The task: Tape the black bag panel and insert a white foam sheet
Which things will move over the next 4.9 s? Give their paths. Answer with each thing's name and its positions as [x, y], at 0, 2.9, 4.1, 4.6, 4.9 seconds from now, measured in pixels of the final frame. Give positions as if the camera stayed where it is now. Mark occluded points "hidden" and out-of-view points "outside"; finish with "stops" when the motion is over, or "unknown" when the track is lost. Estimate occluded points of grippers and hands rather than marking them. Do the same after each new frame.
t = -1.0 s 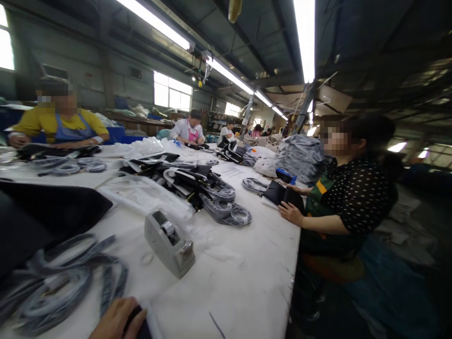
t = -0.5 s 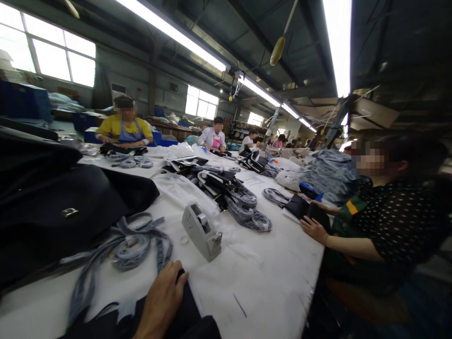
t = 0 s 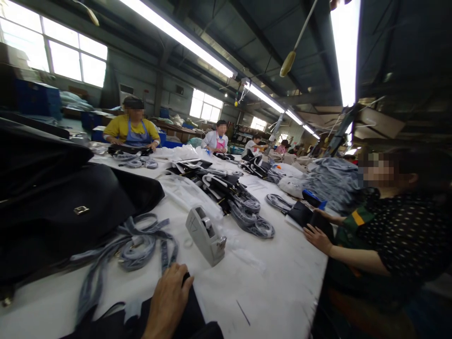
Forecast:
black bag panel with straps: [182, 327] outside outside outside outside

